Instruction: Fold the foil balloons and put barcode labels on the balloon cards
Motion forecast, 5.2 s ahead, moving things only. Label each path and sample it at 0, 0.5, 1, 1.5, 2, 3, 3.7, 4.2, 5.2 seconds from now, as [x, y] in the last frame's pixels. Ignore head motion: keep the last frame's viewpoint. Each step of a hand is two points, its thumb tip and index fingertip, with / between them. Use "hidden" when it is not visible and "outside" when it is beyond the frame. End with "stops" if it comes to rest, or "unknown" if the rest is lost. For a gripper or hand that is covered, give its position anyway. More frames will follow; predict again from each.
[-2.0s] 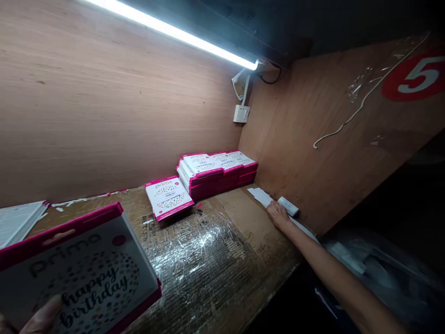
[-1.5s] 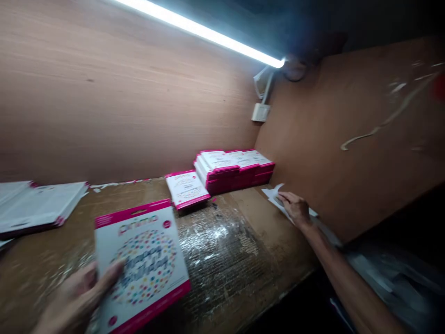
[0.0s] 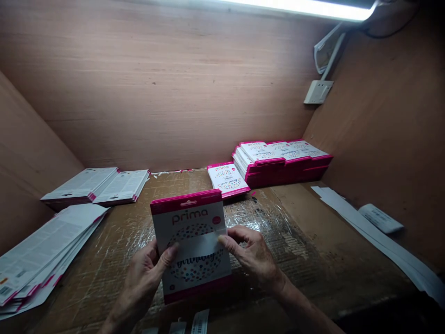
bundle of pink and white balloon cards: [191, 246] [201, 257] [218, 259] [214, 250] [209, 257] [207, 262] [177, 249] [191, 245] [216, 198]
white paper strip: [200, 245] [205, 257] [218, 252] [211, 243] [204, 256] [206, 260] [176, 248] [189, 240] [213, 196]
white barcode label: [200, 322] [200, 322] [200, 322] [200, 322] [200, 322] [200, 322] [182, 304] [191, 242] [212, 196]
left hand: [179, 245]/[181, 236] [193, 252]/[191, 244] [183, 248]/[201, 259] [148, 238]/[194, 242] [181, 242]/[186, 263] [199, 254]/[202, 251] [165, 248]/[166, 246] [181, 242]/[183, 234] [163, 231]/[158, 220]
right hand: [220, 238]/[219, 241] [218, 260]/[217, 260] [236, 257]/[226, 246] [225, 248]/[219, 243] [221, 260]/[218, 259] [220, 258]/[214, 257] [200, 285]/[206, 289] [201, 236]/[206, 241] [213, 190]/[224, 178]

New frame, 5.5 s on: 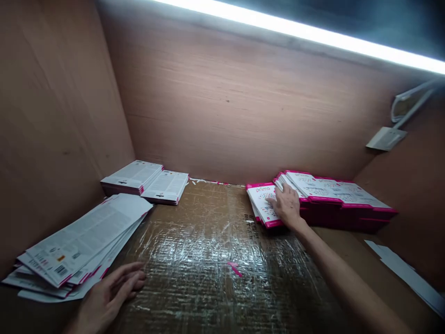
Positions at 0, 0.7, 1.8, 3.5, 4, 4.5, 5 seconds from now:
bundle of pink and white balloon cards: [269, 203] [268, 190] stops
bundle of pink and white balloon cards: [166, 186] [166, 186] [200, 182] hidden hidden hidden [272, 294]
white paper strip: hidden hidden hidden hidden [419, 272] [441, 278] [278, 281]
left hand: [142, 273]/[141, 267] [134, 277]/[141, 275] [137, 269]/[136, 263] unknown
right hand: [263, 199]/[270, 191] [248, 212]/[251, 193] [216, 185]/[210, 188] [305, 263]/[298, 248] [397, 275]/[401, 270] [425, 258]/[416, 254] [281, 279]/[289, 297]

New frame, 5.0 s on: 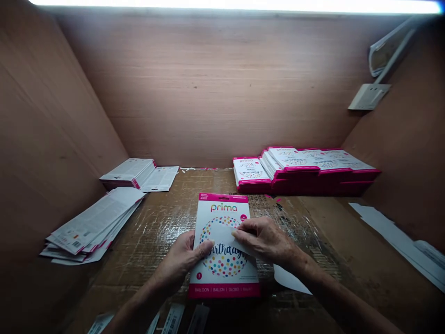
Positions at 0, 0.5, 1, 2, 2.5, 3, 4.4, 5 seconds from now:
bundle of pink and white balloon cards: [224, 245] [221, 241] [231, 238] [230, 239] [243, 249] [260, 258] [245, 247] [242, 251]
white paper strip: [233, 237] [223, 237] [228, 237] [226, 239] [233, 245] [252, 252] [235, 247] [235, 248]
left hand: [218, 243]/[224, 239] [214, 240]/[218, 231] [218, 239]/[217, 234] [218, 243]/[214, 240] [227, 247]/[227, 245] [210, 238]/[237, 253] [222, 235]/[229, 238] [226, 242]/[234, 246]
right hand: [235, 234]/[242, 247] [230, 233]/[234, 232] [254, 234]/[259, 242] [246, 236]/[240, 236] [246, 246]/[241, 249] [273, 253]/[259, 240] [249, 249]/[242, 249] [248, 249]/[241, 247]

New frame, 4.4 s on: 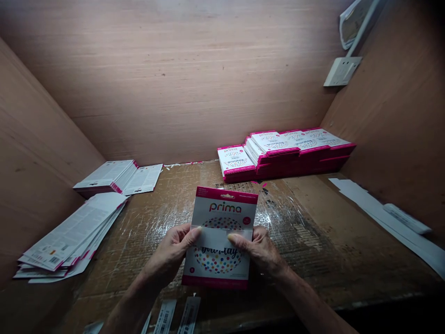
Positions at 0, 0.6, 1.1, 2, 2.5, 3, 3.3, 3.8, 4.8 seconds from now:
bundle of pink and white balloon cards: [221, 238] [221, 241] [182, 226] [194, 229] [194, 229] [201, 218] [233, 165] stops
white paper strip: [218, 238] [218, 239] [176, 232] [189, 227] [190, 227] [197, 215] [230, 163] hidden hidden
white barcode label: [189, 315] [189, 315] [189, 315] [195, 227] [197, 224] [200, 216] hidden hidden hidden
left hand: [203, 229]/[212, 231] [208, 235]/[217, 237] [162, 233]/[167, 233] [183, 231]/[183, 233] [184, 230]/[181, 234] [195, 215]/[195, 209] [142, 229]/[145, 226] [105, 253]/[114, 254] [102, 255]/[108, 246]
right hand: [232, 238]/[227, 238] [231, 239]/[225, 237] [214, 272]/[201, 259] [202, 225]/[210, 230] [201, 220]/[214, 212] [202, 206]/[212, 197] [231, 160]/[238, 150] [167, 184]/[171, 176] [101, 193]/[112, 186]

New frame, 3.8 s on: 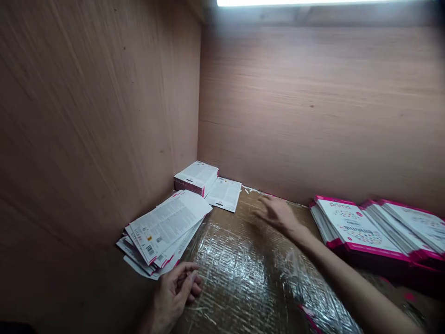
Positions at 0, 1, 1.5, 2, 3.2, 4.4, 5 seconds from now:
bundle of pink and white balloon cards: [197, 173] [197, 173] [196, 170] [198, 169] outside hidden outside
left hand: [202, 271]/[201, 271] [192, 265]/[187, 248] [192, 265]/[196, 259] [191, 266]/[195, 263] outside unknown
right hand: [260, 211]/[263, 202] [194, 187]/[202, 184] [192, 181]/[201, 180] [193, 182]/[196, 178] outside outside outside

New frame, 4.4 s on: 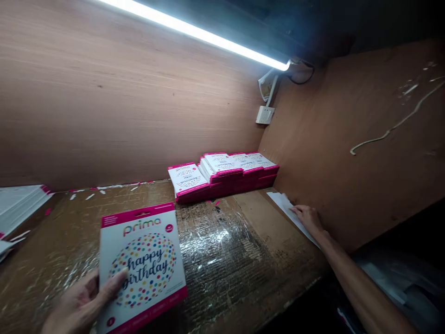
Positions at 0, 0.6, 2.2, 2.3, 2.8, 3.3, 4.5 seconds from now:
bundle of pink and white balloon cards: hidden [146, 284] [160, 284] [158, 285] [160, 271] [158, 275] hidden
white paper strip: [296, 215] [154, 275] [159, 281] [156, 279] [155, 270] [153, 281] hidden
right hand: [291, 208]/[291, 211] [161, 264]/[171, 274] [178, 278]/[170, 272] [174, 278]/[169, 273] [173, 268]/[171, 267] [172, 275]/[171, 275] outside

